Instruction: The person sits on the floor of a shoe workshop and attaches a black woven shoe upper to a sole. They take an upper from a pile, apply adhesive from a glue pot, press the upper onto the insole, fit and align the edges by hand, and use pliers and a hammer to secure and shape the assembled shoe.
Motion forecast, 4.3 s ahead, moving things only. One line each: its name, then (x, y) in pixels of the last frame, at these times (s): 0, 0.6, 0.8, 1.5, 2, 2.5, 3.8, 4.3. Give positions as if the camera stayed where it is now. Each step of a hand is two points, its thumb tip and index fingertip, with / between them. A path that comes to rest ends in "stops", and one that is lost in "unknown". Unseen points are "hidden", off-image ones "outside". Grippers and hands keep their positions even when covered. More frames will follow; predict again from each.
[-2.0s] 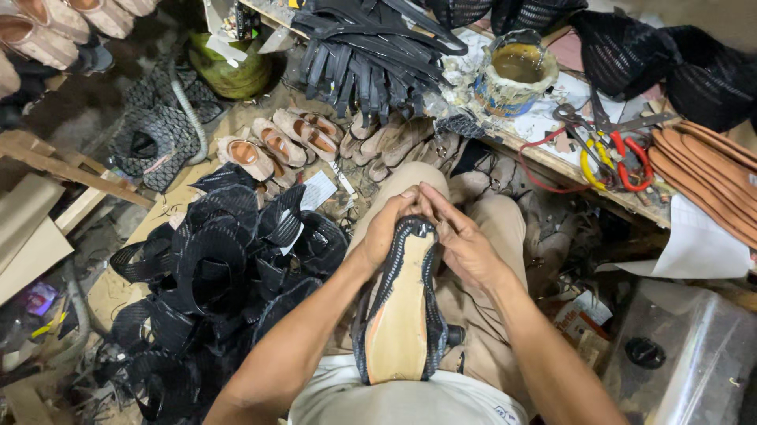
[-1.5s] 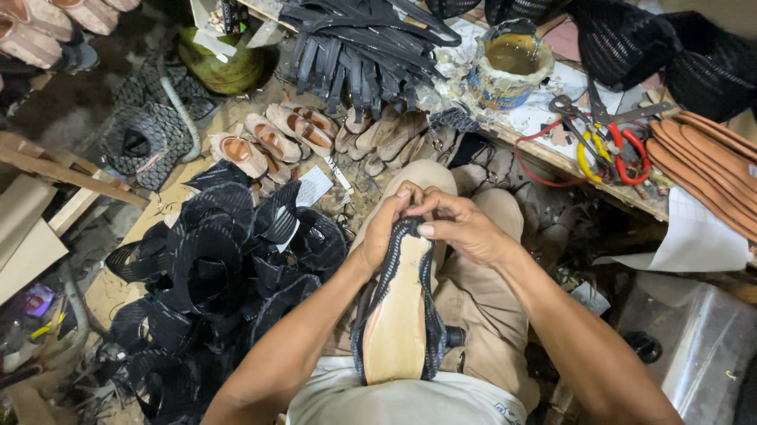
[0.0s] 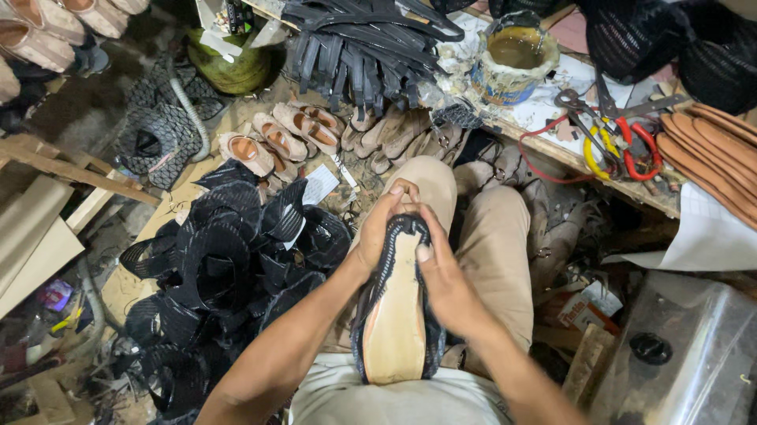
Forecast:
black woven shoe on a wooden last: (399, 301) (399, 304) (398, 301) (490, 203) (481, 202) (481, 201) (486, 192) (481, 198)
hammer with black-wrapped handle: (449, 333) (449, 333) (449, 333) (386, 327) (488, 235) (478, 206) (462, 207) (637, 151)
left hand: (398, 191)/(414, 199) (416, 193)/(429, 198) (412, 232)/(429, 204) (449, 214)/(440, 172) (444, 225)/(436, 175) (442, 225)/(434, 176) (440, 213)/(435, 171) (439, 216)/(432, 175)
right hand: (418, 249)/(420, 206) (426, 236)/(423, 217) (435, 236)/(437, 210) (395, 345)/(392, 322) (481, 247)/(480, 230) (478, 215)/(493, 180) (461, 217)/(467, 192) (556, 201)/(565, 157)

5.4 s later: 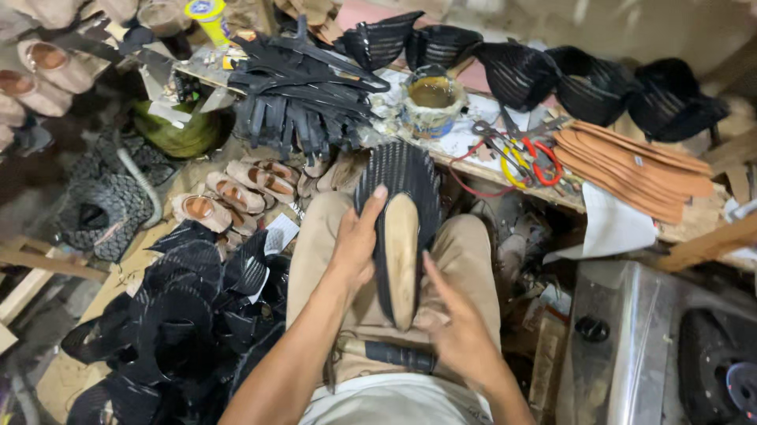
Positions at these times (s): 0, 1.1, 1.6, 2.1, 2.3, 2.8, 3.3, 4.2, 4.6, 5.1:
black woven shoe on a wooden last: (400, 234) (405, 312) (406, 315) (403, 316) (408, 317) (410, 318) (405, 322) (399, 217) (397, 184) (400, 205)
left hand: (386, 200)/(401, 206) (368, 262)/(383, 270) (368, 263)/(386, 273) (365, 265)/(379, 282) (373, 268)/(385, 279) (381, 267)/(390, 273) (371, 271)/(382, 279) (394, 217)/(391, 196) (384, 189)/(367, 163) (401, 217)/(382, 179)
right hand: (424, 291)/(440, 246) (448, 278)/(444, 276) (433, 283)/(432, 273) (427, 285)/(418, 279) (437, 286)/(424, 278) (446, 289)/(430, 277) (438, 293)/(423, 283) (430, 246)/(436, 213) (406, 199)/(406, 178) (502, 164)/(511, 143)

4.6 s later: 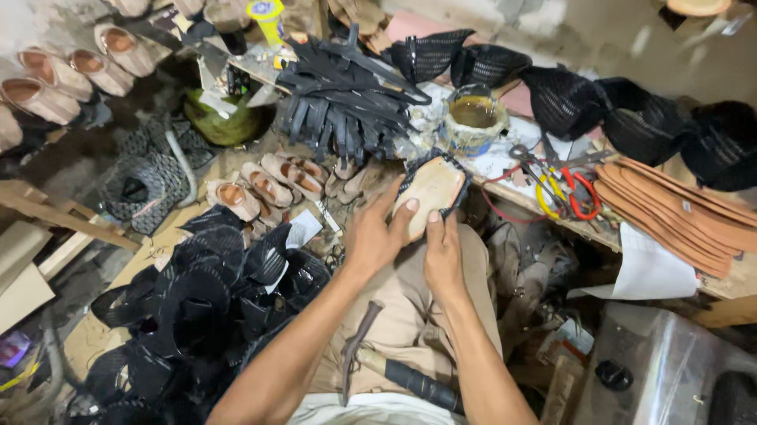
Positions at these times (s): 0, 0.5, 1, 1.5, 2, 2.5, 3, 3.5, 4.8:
black woven shoe on a wooden last: (428, 198) (429, 220) (386, 217) (365, 217) (358, 224) (393, 211) (383, 223) (382, 207) (375, 216)
hammer with black-wrapped handle: (396, 371) (396, 371) (371, 353) (434, 208) (411, 233) (392, 332) stops
dark metal pincers: (533, 169) (533, 169) (533, 169) (533, 169) (533, 169) (533, 169) (533, 169) (533, 169) (446, 229)
left hand: (415, 202)/(401, 175) (428, 233)/(413, 192) (386, 227)/(379, 183) (365, 227)/(347, 189) (357, 235)/(342, 198) (376, 253)/(367, 198) (377, 254)/(367, 205) (376, 251)/(352, 206) (348, 237)/(344, 212)
right hand: (435, 215)/(438, 193) (538, 191)/(550, 171) (384, 380)/(380, 351) (417, 225)/(417, 222) (407, 270)/(409, 262) (438, 203)/(439, 176) (395, 221)/(393, 202) (394, 243)/(394, 229) (458, 220)/(464, 206)

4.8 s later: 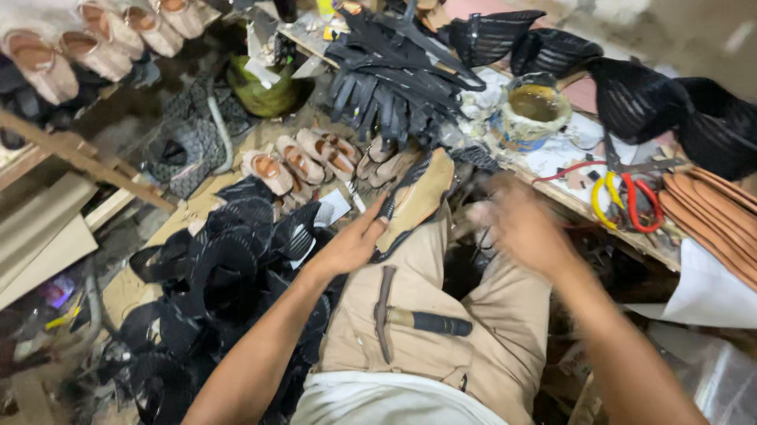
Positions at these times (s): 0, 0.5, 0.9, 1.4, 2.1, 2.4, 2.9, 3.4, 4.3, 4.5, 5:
black woven shoe on a wooden last: (414, 203) (443, 199) (436, 199) (422, 213) (439, 211) (439, 213) (446, 209) (421, 214) (497, 207) (534, 222) (542, 254)
dark metal pincers: (487, 224) (449, 228) (549, 188) (514, 214) (496, 244) (436, 259) (441, 243) (512, 213) (618, 174) stops
left hand: (384, 222)/(382, 195) (421, 250)/(414, 192) (414, 245)/(406, 194) (398, 251)/(395, 197) (421, 252)/(407, 204) (408, 260)/(404, 209) (405, 261)/(408, 209) (444, 206)/(431, 176) (471, 151)/(489, 127) (498, 158)/(522, 158) (532, 174)/(540, 184)
right hand: (501, 216)/(508, 203) (457, 237)/(457, 226) (543, 180)/(533, 186) (490, 221)/(490, 221) (478, 245)/(476, 242) (419, 262)/(418, 256) (415, 247)/(415, 256) (492, 221)/(494, 220) (519, 256)/(507, 233) (530, 284)/(563, 261) (601, 336)/(645, 322)

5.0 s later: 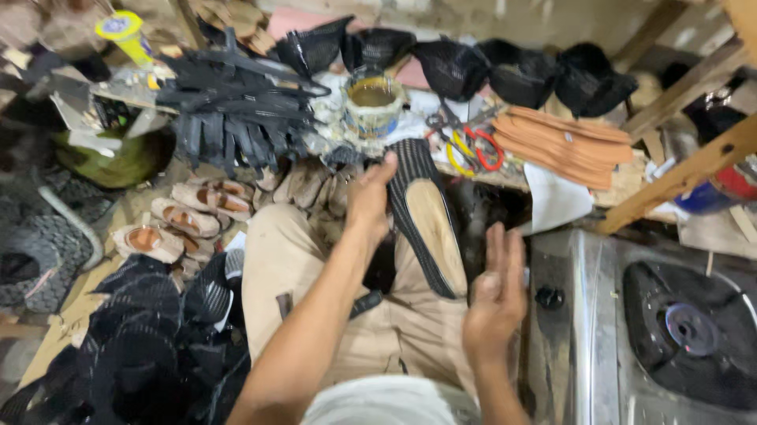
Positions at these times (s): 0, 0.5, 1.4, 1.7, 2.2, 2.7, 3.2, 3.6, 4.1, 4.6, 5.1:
black woven shoe on a wooden last: (426, 220) (361, 200) (664, 341) (736, 404) (454, 212) (375, 227) (315, 225) (306, 220) (311, 222) (320, 231) (314, 240)
dark metal pincers: (447, 130) (447, 130) (447, 130) (447, 130) (447, 130) (446, 129) (434, 133) (335, 194) (364, 183) (355, 191) (345, 199)
left hand: (390, 155)/(401, 162) (311, 149)/(324, 151) (543, 242)/(539, 221) (525, 241)/(535, 234) (435, 182)/(439, 166) (383, 207)/(361, 174) (333, 199)/(323, 159) (321, 209)/(306, 181) (329, 213)/(312, 181) (337, 207)/(321, 176) (321, 196)/(314, 186)
right hand: (480, 268)/(505, 242) (393, 253)/(409, 214) (638, 382)/(685, 377) (741, 422)/outside (496, 269)/(473, 256) (438, 141)/(456, 123) (415, 145)/(427, 133) (329, 207)/(331, 195) (353, 197)/(361, 196) (375, 208)/(370, 197) (374, 203)/(365, 193)

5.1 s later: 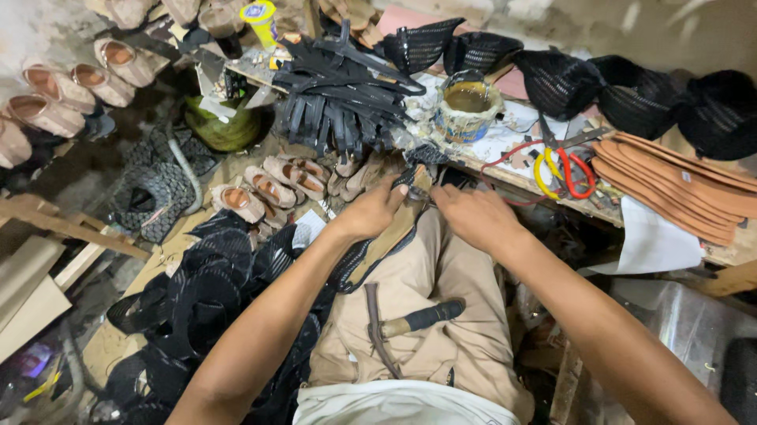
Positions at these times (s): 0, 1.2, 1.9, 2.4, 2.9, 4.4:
black woven shoe on a wooden last: (386, 230) (394, 231) (388, 237) (399, 180) (399, 190) (390, 180)
dark metal pincers: (426, 196) (446, 196) (436, 196) (441, 159) (448, 111) (407, 161)
left hand: (402, 190)/(396, 179) (419, 201)/(409, 177) (412, 190)/(407, 177) (408, 164)/(393, 125) (418, 179)/(419, 137) (396, 186)/(398, 145)
right hand: (453, 206)/(445, 195) (465, 211)/(456, 204) (453, 214)/(454, 208) (418, 177)/(444, 147) (437, 145)/(433, 125) (409, 184)/(422, 186)

